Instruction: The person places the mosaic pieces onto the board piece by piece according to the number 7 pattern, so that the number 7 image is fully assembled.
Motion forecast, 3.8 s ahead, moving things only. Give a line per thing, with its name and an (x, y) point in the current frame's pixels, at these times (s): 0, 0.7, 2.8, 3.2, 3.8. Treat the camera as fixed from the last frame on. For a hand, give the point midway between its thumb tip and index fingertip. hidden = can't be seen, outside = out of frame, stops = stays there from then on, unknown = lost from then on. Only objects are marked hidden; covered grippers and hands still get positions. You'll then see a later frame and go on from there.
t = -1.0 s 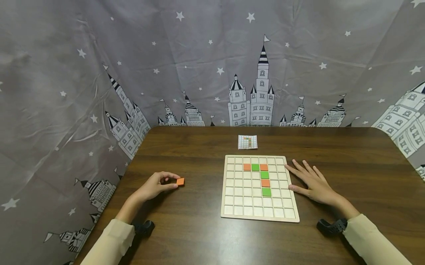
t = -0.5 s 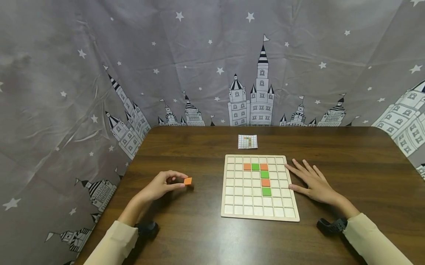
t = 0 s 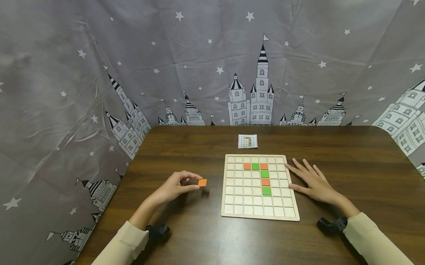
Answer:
orange square mosaic tile: (203, 183) (230, 193) (268, 200) stops
left hand: (193, 183) (220, 193) (258, 199) stops

